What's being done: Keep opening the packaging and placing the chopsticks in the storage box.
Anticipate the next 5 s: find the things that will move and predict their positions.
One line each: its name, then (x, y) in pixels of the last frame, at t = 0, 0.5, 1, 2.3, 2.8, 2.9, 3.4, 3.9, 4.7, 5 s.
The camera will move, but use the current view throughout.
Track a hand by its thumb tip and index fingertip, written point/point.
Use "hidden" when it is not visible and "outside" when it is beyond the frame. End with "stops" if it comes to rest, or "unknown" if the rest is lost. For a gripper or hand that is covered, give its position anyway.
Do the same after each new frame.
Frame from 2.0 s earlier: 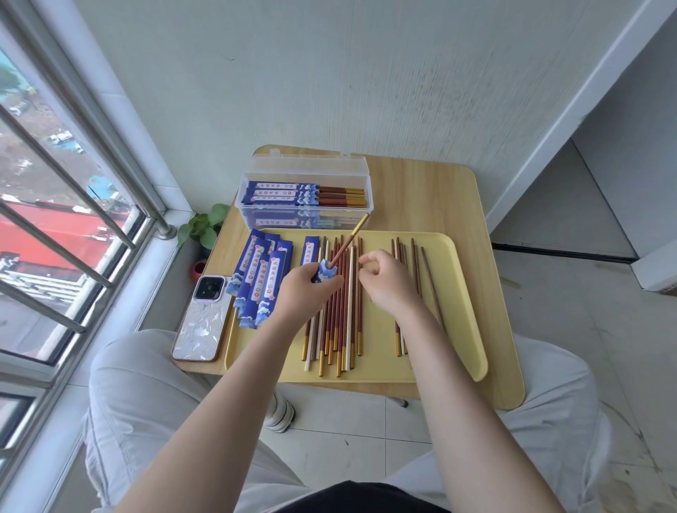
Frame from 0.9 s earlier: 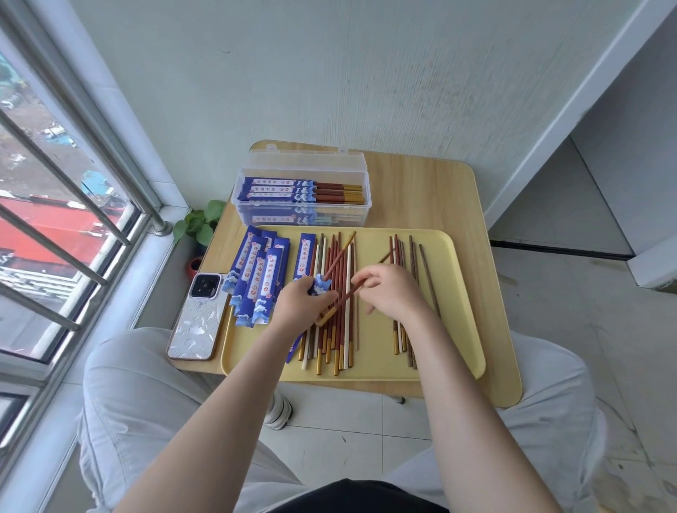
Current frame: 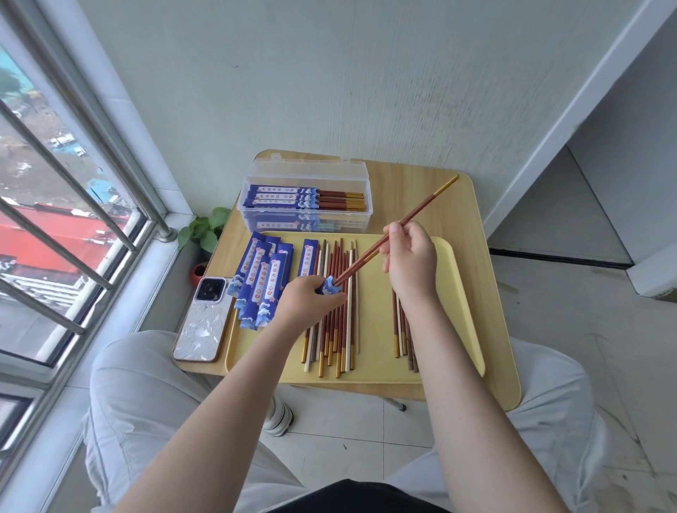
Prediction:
blue paper chopstick sleeve: (327, 288) (328, 273) (313, 195) (280, 197) stops
blue paper chopstick sleeve: (308, 261) (308, 261) (308, 261) (307, 250) (318, 257) (322, 259) (333, 264) (315, 274) (311, 312) (311, 313)
red gold-tipped chopstick: (348, 272) (347, 257) (355, 194) (327, 198) (327, 198) (327, 198) (327, 198) hidden hidden hidden
red gold-tipped chopstick: (395, 231) (352, 255) (355, 189) (327, 194) (327, 194) (327, 194) (327, 194) hidden hidden hidden
red gold-tipped chopstick: hidden hidden hidden hidden hidden hidden hidden hidden (352, 308) (356, 293)
left hand: (344, 293)/(332, 300) (347, 277)/(336, 285) (342, 202)/(321, 167) (302, 280)/(307, 267) (319, 266)/(311, 250) (321, 264)/(321, 258) (320, 260)/(324, 258) (320, 283)/(316, 294) (323, 296)/(322, 304) (324, 299)/(321, 304)
right hand: (396, 224)/(386, 237) (382, 215)/(385, 197) (404, 192)/(394, 188) (351, 283)/(356, 289) (356, 269)/(358, 276) (339, 265)/(346, 270) (343, 263)/(343, 258) (347, 288)/(347, 283) (344, 306)/(360, 291) (354, 291)/(359, 290)

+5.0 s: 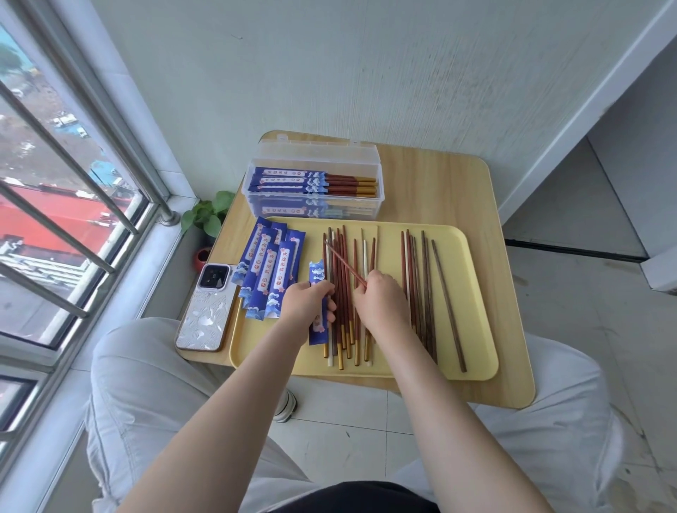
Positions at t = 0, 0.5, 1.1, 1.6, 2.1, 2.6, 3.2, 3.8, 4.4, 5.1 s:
blue paper chopstick sleeve: (318, 304) (315, 281) (329, 272) (315, 297) (312, 307) (320, 305) (320, 300) (335, 279) (346, 238) (288, 175)
red gold-tipped chopstick: (365, 283) (362, 240) (414, 202) (310, 245) (309, 258) (311, 250) (344, 257) (352, 262) (359, 227) (336, 178)
red gold-tipped chopstick: hidden hidden hidden (349, 285) (350, 286) (363, 256) (415, 212) (360, 258) (362, 230) (336, 181)
left hand: (332, 289)/(328, 294) (339, 273)/(325, 283) (333, 281)/(330, 291) (335, 280)/(324, 287) (323, 286)/(317, 292) (333, 262)/(329, 284) (348, 281)/(342, 284) (359, 285)/(347, 291) (371, 241)/(353, 227) (314, 216)/(304, 178)
right hand: (363, 282)/(368, 281) (366, 255)/(356, 241) (408, 202)/(390, 217) (354, 286)/(354, 289) (351, 287)/(360, 289) (371, 248)/(352, 253) (419, 200)/(400, 217) (376, 218)/(394, 204) (405, 192)/(388, 191) (382, 173)/(373, 170)

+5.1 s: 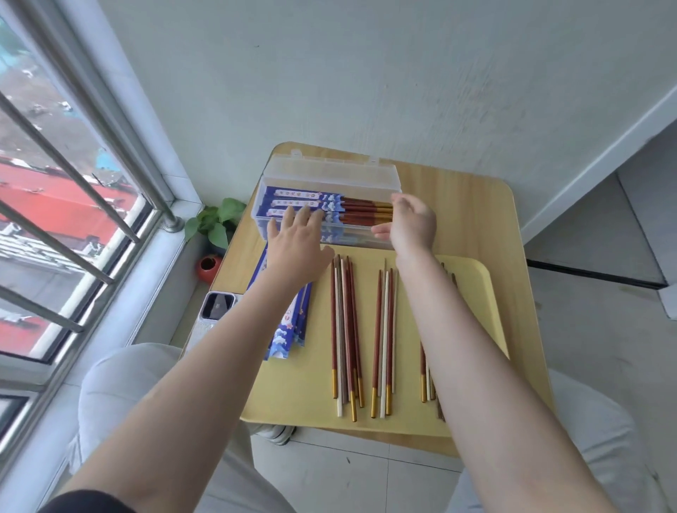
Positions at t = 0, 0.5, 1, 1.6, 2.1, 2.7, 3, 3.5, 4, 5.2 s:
blue paper chopstick sleeve: (286, 323) (292, 305) (297, 288) (312, 299) (341, 300) (375, 303) (355, 310) (341, 318) (338, 336) (323, 362)
blue paper chopstick sleeve: hidden hidden (312, 305) (322, 327) stops
red gold-tipped chopstick: (352, 328) (352, 328) (361, 337) (377, 307) (400, 296) (396, 297) (401, 299) (436, 260) (362, 286) (337, 292)
left hand: (327, 245)/(318, 203) (316, 265)/(311, 258) (305, 298)/(296, 287) (292, 279)/(276, 250) (306, 287)/(295, 256) (361, 287)/(357, 294) (343, 293)/(346, 310) (351, 309)/(339, 325) (364, 311)/(359, 319) (351, 318)/(342, 321)
right hand: (404, 204)/(395, 199) (354, 287)/(355, 293) (358, 318)/(365, 325) (372, 285)/(359, 290) (384, 292)/(376, 302) (384, 281)/(374, 291) (404, 294)/(380, 278) (429, 260)/(409, 268) (381, 282)/(368, 291) (380, 306)/(388, 277)

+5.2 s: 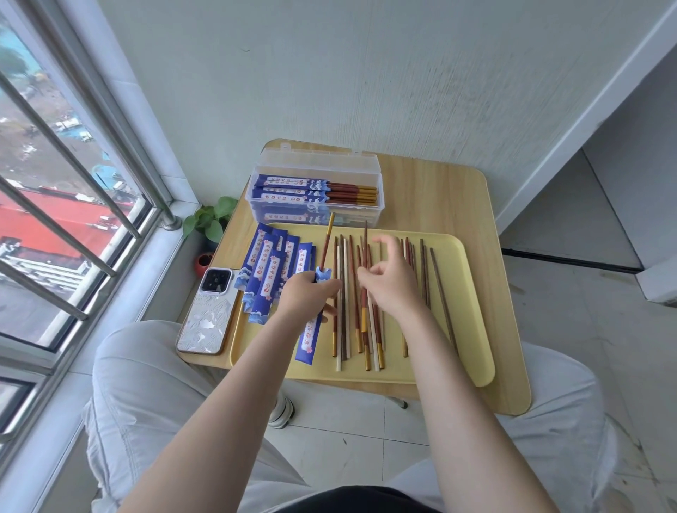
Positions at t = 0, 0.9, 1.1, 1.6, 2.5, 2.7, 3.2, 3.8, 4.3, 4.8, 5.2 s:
blue paper chopstick sleeve: (312, 319) (324, 294) (329, 287) (336, 278) (281, 231) (321, 172) (292, 183) stops
blue paper chopstick sleeve: (269, 279) (269, 279) (269, 279) (269, 279) hidden hidden hidden hidden (297, 237) (325, 257) (345, 267)
red gold-tipped chopstick: (324, 261) (348, 262) (352, 262) (353, 264) (350, 220) (367, 183) (337, 181) (338, 184) (338, 184) (338, 184) hidden
red gold-tipped chopstick: (365, 277) (405, 217) (388, 219) (377, 247) (350, 223) (367, 187) (337, 185) (338, 187) (338, 187) (338, 187) hidden
left hand: (337, 284)/(330, 288) (350, 288)/(341, 290) (354, 285)/(345, 288) (356, 283)/(347, 288) (357, 234)/(342, 201) (341, 209)/(324, 174) (318, 220)/(304, 182) (298, 258)/(297, 258) (289, 256)/(292, 237) (309, 253)/(305, 245) (344, 264)/(341, 258)
right hand: (362, 269)/(368, 244) (403, 217)/(386, 226) (380, 221)/(373, 232) (396, 214)/(438, 185) (398, 209)/(383, 218) (410, 192)/(396, 196) (376, 179)/(369, 178) (375, 226)/(381, 211) (369, 257)/(364, 251) (336, 265)/(342, 256) (358, 253)/(354, 275)

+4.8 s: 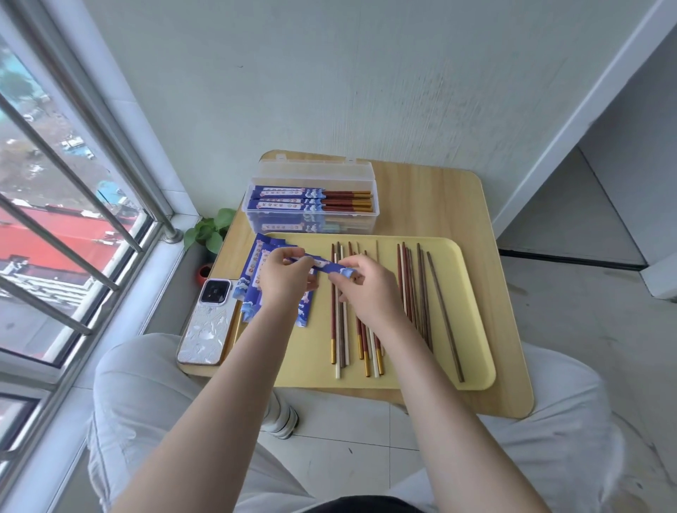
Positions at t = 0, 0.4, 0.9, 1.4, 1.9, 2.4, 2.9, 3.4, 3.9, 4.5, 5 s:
blue paper chopstick sleeve: (320, 264) (341, 274) (305, 282) (305, 304) (316, 285) (333, 298) (314, 330) (313, 337) (312, 337) (307, 327) (308, 321)
red gold-tipped chopstick: (333, 304) (333, 304) (333, 302) (345, 299) (370, 243) (410, 239) (326, 272) (323, 281) (323, 281) (324, 268) (332, 264)
red gold-tipped chopstick: hidden hidden hidden hidden (354, 302) (354, 302) (354, 299) (352, 297) (355, 292) (370, 218) (381, 214)
left hand: (306, 261)/(301, 253) (341, 271)/(338, 264) (323, 259)/(314, 296) (317, 280)/(315, 288) (331, 292)/(315, 304) (343, 309)/(331, 315) (341, 297)/(333, 303) (335, 303)/(329, 309) (337, 303)/(331, 310) (337, 288)/(326, 295) (341, 290)/(331, 295)
right hand: (332, 272)/(338, 263) (353, 259)/(350, 281) (328, 310)/(340, 302) (343, 303)/(338, 274) (364, 242)/(357, 244) (419, 227)/(403, 237) (363, 297)/(363, 301) (353, 299)/(362, 302) (350, 292)/(355, 283) (368, 220)/(360, 221) (386, 209)/(369, 218)

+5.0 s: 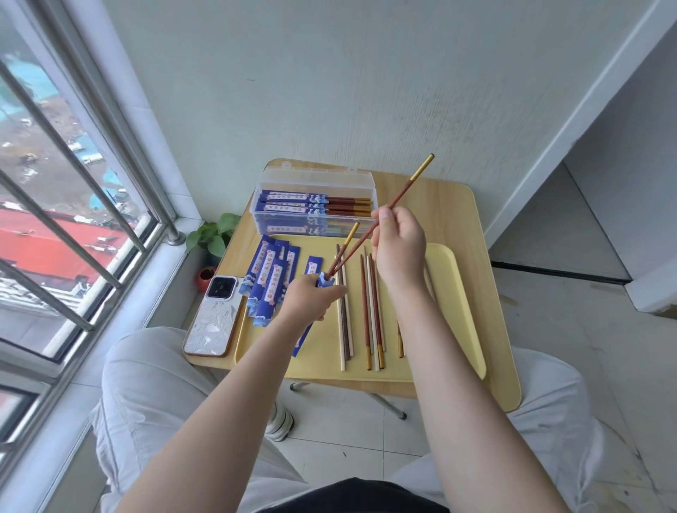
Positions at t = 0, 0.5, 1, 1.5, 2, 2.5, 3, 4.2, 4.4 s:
blue paper chopstick sleeve: (311, 315) (317, 295) (325, 243) (291, 189) (292, 204) stops
blue paper chopstick sleeve: (313, 268) (313, 268) (313, 268) (313, 268) (313, 268) (313, 268) (317, 250) (327, 305) (328, 308)
red gold-tipped chopstick: (334, 264) (339, 253) (337, 231) (345, 196) (335, 209) stops
red gold-tipped chopstick: (382, 216) (375, 209) (342, 232) (345, 200) (335, 213) stops
left hand: (342, 287)/(333, 292) (346, 274)/(335, 279) (339, 250)/(328, 255) (338, 205)/(323, 186) (336, 208)/(310, 187) (316, 223)/(310, 228) (310, 281)/(308, 262) (342, 287)/(334, 301) (334, 288)/(334, 302)
right hand: (387, 211)/(371, 219) (376, 203)/(362, 215) (366, 188)/(356, 181) (381, 192)/(373, 193) (366, 189)/(361, 176) (343, 222)/(331, 221) (357, 269)/(343, 267) (368, 295)/(380, 300) (358, 307)/(375, 302)

